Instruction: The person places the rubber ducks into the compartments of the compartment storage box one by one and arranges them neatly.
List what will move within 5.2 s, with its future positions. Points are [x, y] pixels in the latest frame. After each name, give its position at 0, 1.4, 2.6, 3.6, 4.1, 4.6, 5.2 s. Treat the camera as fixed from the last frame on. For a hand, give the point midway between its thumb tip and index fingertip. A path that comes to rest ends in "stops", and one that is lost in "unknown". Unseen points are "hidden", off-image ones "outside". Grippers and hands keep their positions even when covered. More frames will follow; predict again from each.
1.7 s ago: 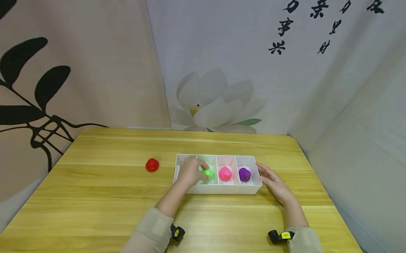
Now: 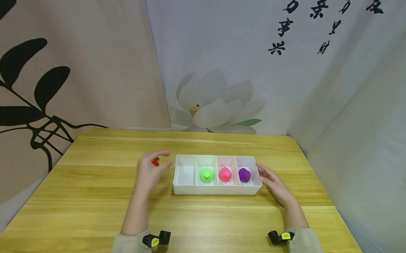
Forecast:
red rubber duck: [154, 164] [152, 166] [154, 165] [165, 160] [175, 162] [182, 166] [185, 170]
left hand: [168, 157] [150, 163] [152, 163] [162, 159] [172, 162] [180, 166] [183, 170]

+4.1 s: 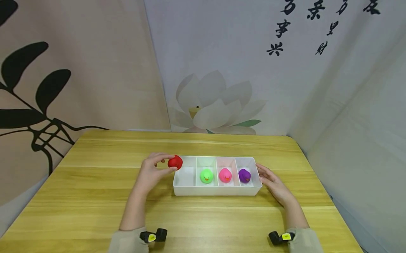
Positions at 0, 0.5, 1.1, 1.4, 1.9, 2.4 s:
red rubber duck: [175, 163] [182, 167] [185, 171] [184, 172] stops
left hand: [172, 163] [180, 167] [183, 171] stops

